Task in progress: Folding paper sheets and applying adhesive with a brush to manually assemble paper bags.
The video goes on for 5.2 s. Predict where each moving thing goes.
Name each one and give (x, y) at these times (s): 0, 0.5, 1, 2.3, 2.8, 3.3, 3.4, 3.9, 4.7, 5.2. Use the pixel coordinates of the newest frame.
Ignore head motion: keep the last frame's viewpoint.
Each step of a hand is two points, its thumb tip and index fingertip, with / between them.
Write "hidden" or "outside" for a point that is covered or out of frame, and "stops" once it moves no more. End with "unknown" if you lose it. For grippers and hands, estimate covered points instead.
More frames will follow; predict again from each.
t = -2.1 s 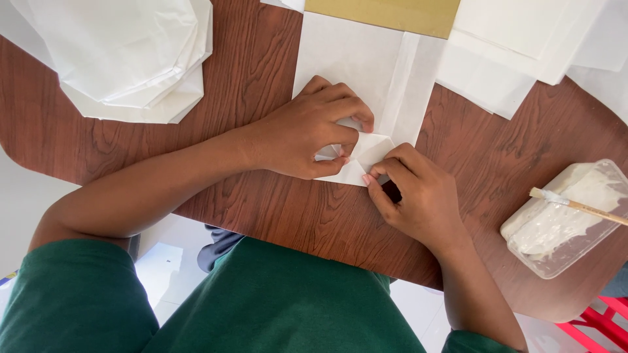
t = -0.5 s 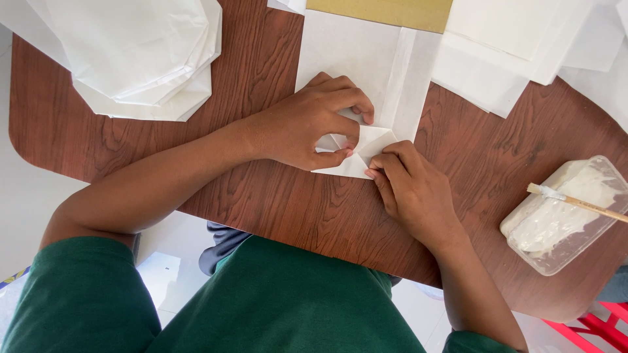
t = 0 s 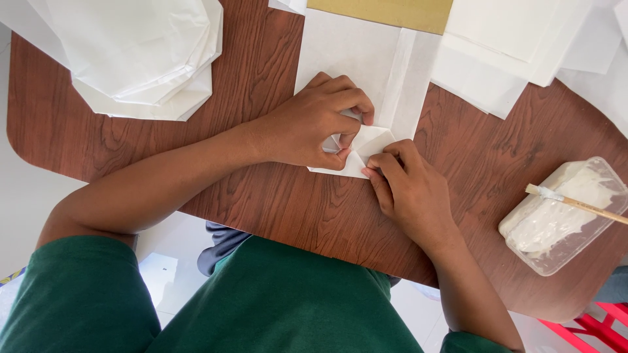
white folded paper bag: (365, 86) (363, 87) (358, 86) (356, 92) (346, 91) (350, 87) (351, 82) (357, 80) (341, 105) (232, 214)
yellow-brown cardboard template: (377, 15) (377, 15) (377, 15) (377, 15) (377, 15) (377, 15) (392, 1) (404, 8) (225, 11) (78, 223)
left hand: (346, 157)/(336, 152) (344, 146)/(354, 142) (346, 147)/(354, 143) (337, 185)/(348, 168) (339, 176)/(342, 166) (345, 173)/(360, 170) (348, 184)/(370, 172) (373, 199)/(385, 207) (33, 250)/(79, 132) outside
right hand: (368, 168)/(376, 165) (373, 181)/(389, 153) (359, 174)/(390, 145) (378, 181)/(378, 176) (410, 140)/(431, 121) (449, 126)/(427, 140) (477, 139)/(418, 157) (391, 168)/(361, 150) (422, 234)/(415, 220) (301, 312)/(301, 293)

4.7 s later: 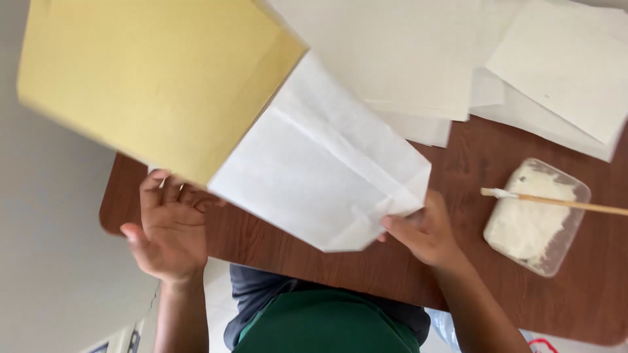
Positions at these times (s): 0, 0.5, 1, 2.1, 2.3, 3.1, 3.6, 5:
white folded paper bag: (324, 162) (243, 252) (257, 197) (184, 130) stops
yellow-brown cardboard template: (240, 110) (147, 238) outside (207, 193) (312, 149) (407, 143) (421, 145) (348, 182)
bunch of white paper sheets: (383, 49) (383, 49) (383, 49) (383, 49) (383, 49) (383, 49) (383, 49) (356, 37)
left hand: (133, 226)/(163, 172) (95, 261)/(101, 237) outside (154, 190)/(143, 170) (231, 104)/(238, 79) (336, 82)/(352, 76) (356, 82)/(348, 88) (353, 107)/(374, 79)
right hand: (384, 224)/(376, 214) (295, 289)/(299, 285) (298, 221)/(298, 231) (341, 232)/(307, 219) (382, 234)/(380, 223) (417, 226)/(413, 232) (428, 235)/(427, 231) (400, 256)/(398, 242)

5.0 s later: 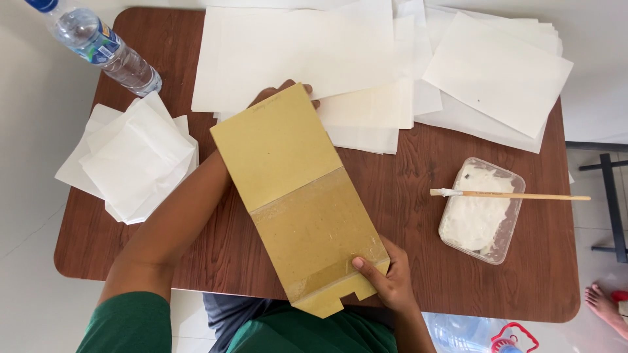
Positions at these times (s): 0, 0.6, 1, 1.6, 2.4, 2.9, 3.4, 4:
yellow-brown cardboard template: (299, 196) (305, 197) (325, 199) (327, 193) (320, 199) (334, 236) stops
bunch of white paper sheets: (299, 57) (306, 60) (292, 29) (275, 27) (274, 62) (346, 117) (363, 151) (356, 206)
left hand: (300, 123)/(316, 96) (303, 100)/(317, 72) (247, 11)/(256, 5) (208, 7)/(205, 41) (159, 19)/(153, 6) (234, 85)/(233, 71) (216, 111)/(228, 103) (260, 164)/(262, 95)
right hand: (354, 261)/(354, 248) (361, 262)/(359, 250) (383, 266)/(380, 260) (381, 257)/(379, 253) (387, 235)/(401, 209) (390, 151)/(421, 124) (415, 154)/(435, 117) (425, 183)/(414, 170)

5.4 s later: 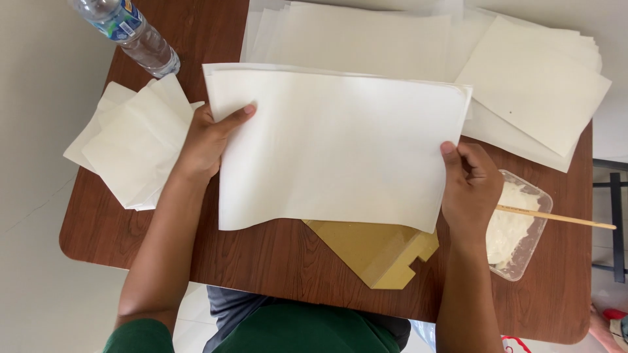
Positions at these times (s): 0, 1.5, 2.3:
bunch of white paper sheets: (336, 147) (336, 163) (338, 169)
single white paper sheet: (336, 147) (337, 163) (338, 168)
left hand: (257, 106)/(256, 99) (243, 102)/(229, 128) (255, 111)/(249, 124)
right hand: (450, 142)/(448, 162) (427, 150)/(432, 159) (414, 164)/(442, 151)

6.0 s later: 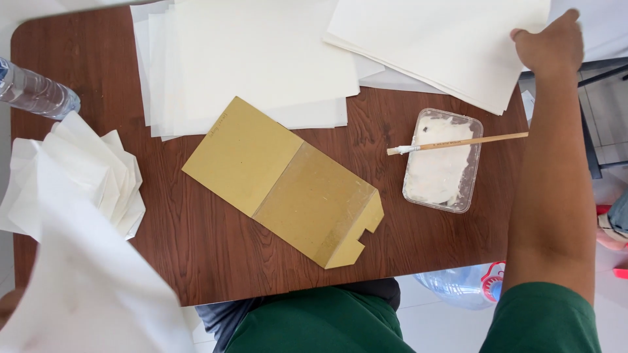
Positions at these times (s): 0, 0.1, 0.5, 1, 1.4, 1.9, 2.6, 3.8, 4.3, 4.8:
yellow-brown cardboard template: (283, 182) (283, 182) (283, 182) (302, 209) (295, 191) (297, 214) (197, 251) (142, 322) outside (155, 322)
single white paper sheet: hidden hidden (199, 184) (319, 104) (421, 75) (443, 124) (427, 173) (305, 215) (269, 219) (280, 226)
right hand: (514, 33)/(557, 21) (517, 30)/(564, 6) (285, 306)/(260, 184) (396, 123)/(402, 91) (422, 110)/(421, 117) (384, 135)/(388, 140) (390, 143)/(400, 151) (322, 208)/(340, 213) (308, 219)/(316, 178) (347, 191)/(351, 149)

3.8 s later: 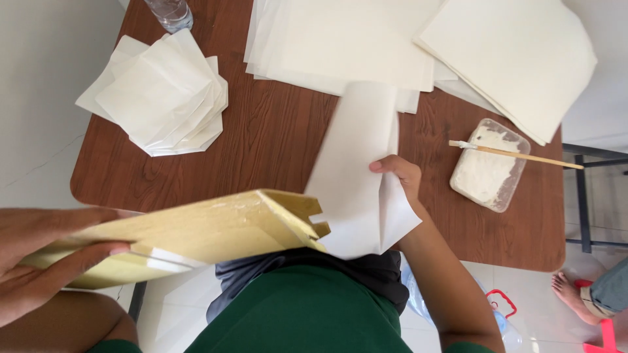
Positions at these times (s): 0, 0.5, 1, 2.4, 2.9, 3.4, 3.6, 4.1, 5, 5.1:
yellow-brown cardboard template: (172, 237) (177, 275) (190, 237) (376, 85) (362, 115) (354, 117) (351, 118) (352, 131) (378, 111) (376, 120)
single white paper sheet: (358, 176) (327, 170) (333, 182) (311, 166) (317, 157) stops
left hand: (115, 254)/(127, 214) (104, 292)/(127, 256) (193, 252)/(220, 217) (290, 164)/(305, 134) (294, 137)/(303, 116) (294, 117)/(298, 99) (298, 124)/(302, 95) (295, 125)/(297, 103) (297, 148)/(300, 103) (295, 149)/(298, 102)
right hand: (384, 168)/(400, 175) (379, 167)/(387, 141) (412, 157)/(422, 125) (396, 122)/(406, 109) (344, 157)/(353, 129) (340, 166)/(345, 128) (345, 168)/(342, 136) (338, 174)/(334, 149) (379, 150)/(373, 153) (365, 164)/(366, 166)

